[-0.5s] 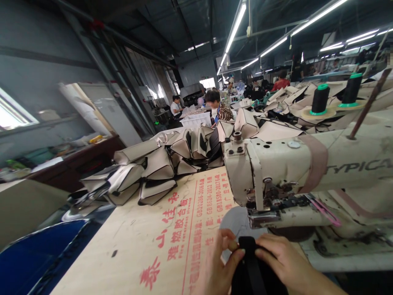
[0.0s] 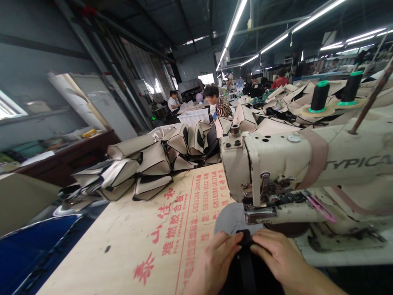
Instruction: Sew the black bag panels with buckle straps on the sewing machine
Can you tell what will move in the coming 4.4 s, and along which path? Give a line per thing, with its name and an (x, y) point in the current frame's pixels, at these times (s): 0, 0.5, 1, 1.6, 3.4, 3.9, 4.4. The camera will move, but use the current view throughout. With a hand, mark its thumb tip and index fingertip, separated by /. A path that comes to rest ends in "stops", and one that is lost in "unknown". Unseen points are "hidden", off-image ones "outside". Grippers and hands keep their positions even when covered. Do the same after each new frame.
black and beige bag piece with buckle strap: (249, 267) (250, 272) (252, 275) (255, 277) (205, 236) (196, 243) (200, 237)
left hand: (237, 250)/(244, 237) (239, 247)/(244, 248) (241, 252)/(241, 250) (242, 245)/(247, 245) (229, 181)/(227, 173) (250, 217)/(237, 215) (236, 209)/(237, 207)
right hand: (252, 247)/(251, 252) (253, 248)/(246, 243) (255, 246)/(251, 249) (257, 244)/(253, 248) (247, 217)/(238, 221) stops

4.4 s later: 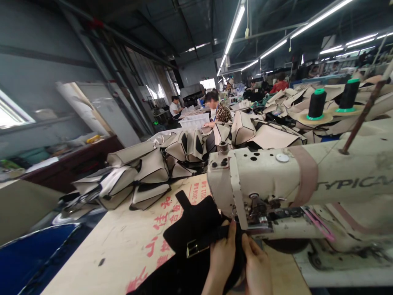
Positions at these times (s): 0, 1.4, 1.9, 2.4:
black and beige bag piece with buckle strap: (193, 256) (190, 256) (190, 261) (189, 267)

